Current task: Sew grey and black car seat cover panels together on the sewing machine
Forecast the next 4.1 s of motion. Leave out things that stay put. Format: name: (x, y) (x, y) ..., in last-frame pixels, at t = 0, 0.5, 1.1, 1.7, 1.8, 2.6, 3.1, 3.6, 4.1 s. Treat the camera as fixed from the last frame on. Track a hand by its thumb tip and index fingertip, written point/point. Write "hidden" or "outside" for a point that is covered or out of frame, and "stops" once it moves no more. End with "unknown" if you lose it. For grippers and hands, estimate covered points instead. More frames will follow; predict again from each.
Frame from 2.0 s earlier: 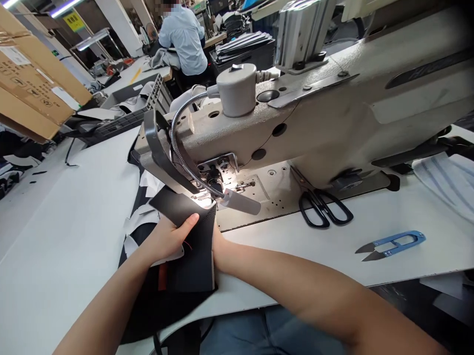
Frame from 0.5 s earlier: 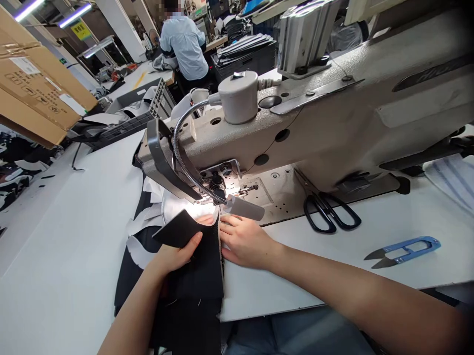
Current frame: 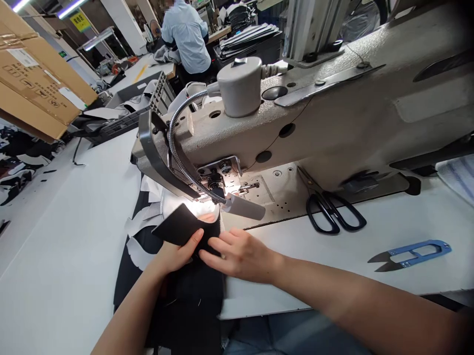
black and grey car seat cover with orange stripe: (170, 247) (172, 247) (169, 234) (170, 234) (169, 235) (164, 232) (164, 232) (166, 229) (167, 220)
left hand: (203, 230)/(208, 217) (207, 235)/(214, 225) (213, 227)/(217, 219) (208, 218)/(210, 224) (213, 227)/(221, 223) (199, 223)/(203, 231) (205, 222)/(209, 216) (208, 234)/(220, 225) (215, 225)/(220, 221)
right hand: (219, 249)/(214, 253) (225, 252)/(217, 249) (230, 232)/(226, 241) (204, 290)/(210, 290) (206, 293)/(212, 294) (231, 236)/(216, 227) (222, 246)/(217, 237) (213, 257)/(214, 261) (215, 252)/(212, 251)

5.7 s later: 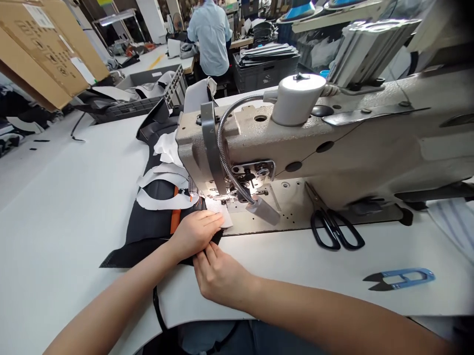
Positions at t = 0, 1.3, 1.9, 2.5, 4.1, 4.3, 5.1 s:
black and grey car seat cover with orange stripe: (167, 197) (167, 182) (164, 183) (162, 181) (92, 261) (101, 263) (119, 262)
left hand: (216, 224)/(224, 220) (215, 203)/(219, 203) (214, 203)/(217, 203) (189, 190)/(194, 183) (150, 294)/(155, 296) (186, 234)/(196, 234) (213, 210)/(212, 200)
right hand: (202, 266)/(196, 254) (197, 260)/(196, 230) (198, 260)/(196, 231) (203, 256)/(191, 247) (184, 263)/(165, 232) (183, 277)/(170, 240) (220, 244)/(212, 231)

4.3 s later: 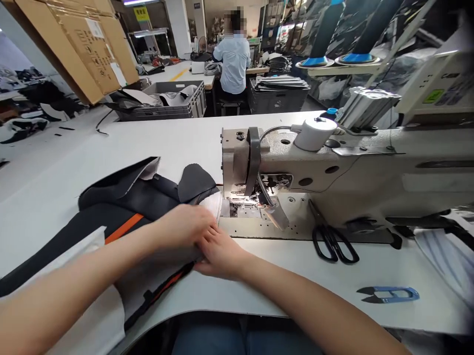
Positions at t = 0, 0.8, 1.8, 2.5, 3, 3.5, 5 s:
black and grey car seat cover with orange stripe: (130, 242) (143, 243) (169, 218) hidden hidden (161, 269) (153, 239)
white fabric strip with blue stripes: (446, 261) (446, 261) (446, 261) hidden hidden outside (272, 283)
blue thread snips: (388, 294) (388, 294) (384, 288) (398, 258) stops
left hand: (204, 228)/(211, 230) (225, 213)/(224, 204) (221, 206)/(216, 203) unknown
right hand: (195, 267)/(187, 232) (232, 242)/(224, 230) (391, 302)/(383, 278) unknown

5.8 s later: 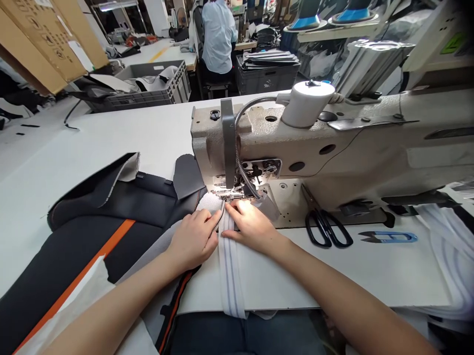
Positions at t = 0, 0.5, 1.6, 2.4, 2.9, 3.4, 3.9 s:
black and grey car seat cover with orange stripe: (122, 247) (122, 247) (123, 247) (135, 270) (133, 270) (131, 258) (137, 254)
white fabric strip with blue stripes: (232, 268) (233, 267) (239, 267) (244, 282) (239, 277) (232, 271) (231, 278)
left hand: (212, 230)/(220, 214) (218, 235)/(223, 218) (224, 225)/(223, 217) (211, 274)/(225, 237) (218, 255)/(224, 234) (220, 241)/(226, 218) (227, 236)/(229, 231)
right hand: (223, 233)/(224, 205) (239, 217)/(230, 212) (234, 217)/(223, 208) (233, 231)/(223, 217) (233, 221)/(225, 218) (235, 215)/(228, 212) (229, 218)/(231, 220)

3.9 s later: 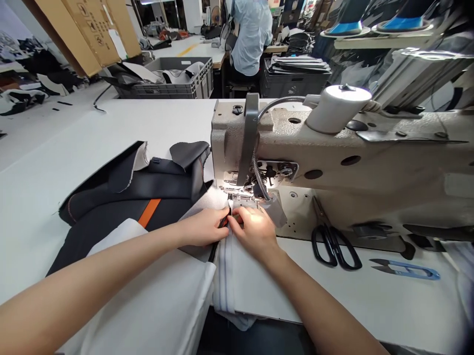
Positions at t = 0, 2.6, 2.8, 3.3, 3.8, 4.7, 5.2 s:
black and grey car seat cover with orange stripe: (141, 232) (149, 235) (145, 235) (139, 234) (146, 227) (121, 283) outside
white fabric strip with blue stripes: (225, 274) (256, 279) (253, 277) (232, 273) (238, 275) (200, 324) (200, 324)
left hand: (227, 234)/(230, 229) (228, 216)/(221, 221) (229, 231)/(229, 221) (221, 224)/(224, 225) (221, 205)/(215, 210) (149, 260)/(155, 229) (57, 307)/(80, 307)
right hand: (232, 217)/(234, 219) (241, 210)/(238, 216) (239, 211)/(236, 216) (230, 220)/(227, 219) (232, 214)/(229, 201) (212, 281)/(208, 277) unknown

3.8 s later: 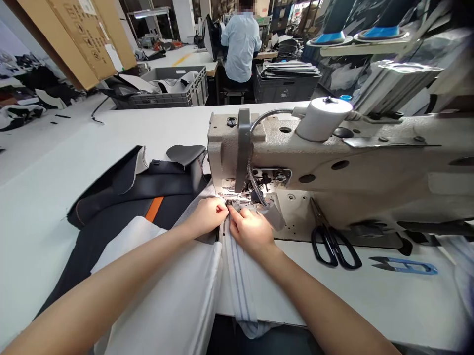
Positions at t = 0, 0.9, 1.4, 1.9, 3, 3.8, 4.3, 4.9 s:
black and grey car seat cover with orange stripe: (148, 237) (125, 296) outside (85, 204) (129, 246) (119, 250) (121, 241) (119, 249)
white fabric strip with blue stripes: (241, 281) (206, 333) (206, 333) (206, 333) (206, 333) (246, 286) (244, 289) (244, 277)
left hand: (222, 211)/(216, 217) (152, 270)/(157, 238) (65, 323)/(88, 322) (133, 70)/(112, 118) (219, 293)/(234, 253) (212, 272)/(233, 231) (213, 273)/(224, 260) (213, 269)/(224, 231)
right hand: (233, 219)/(230, 206) (216, 288)/(212, 285) unknown

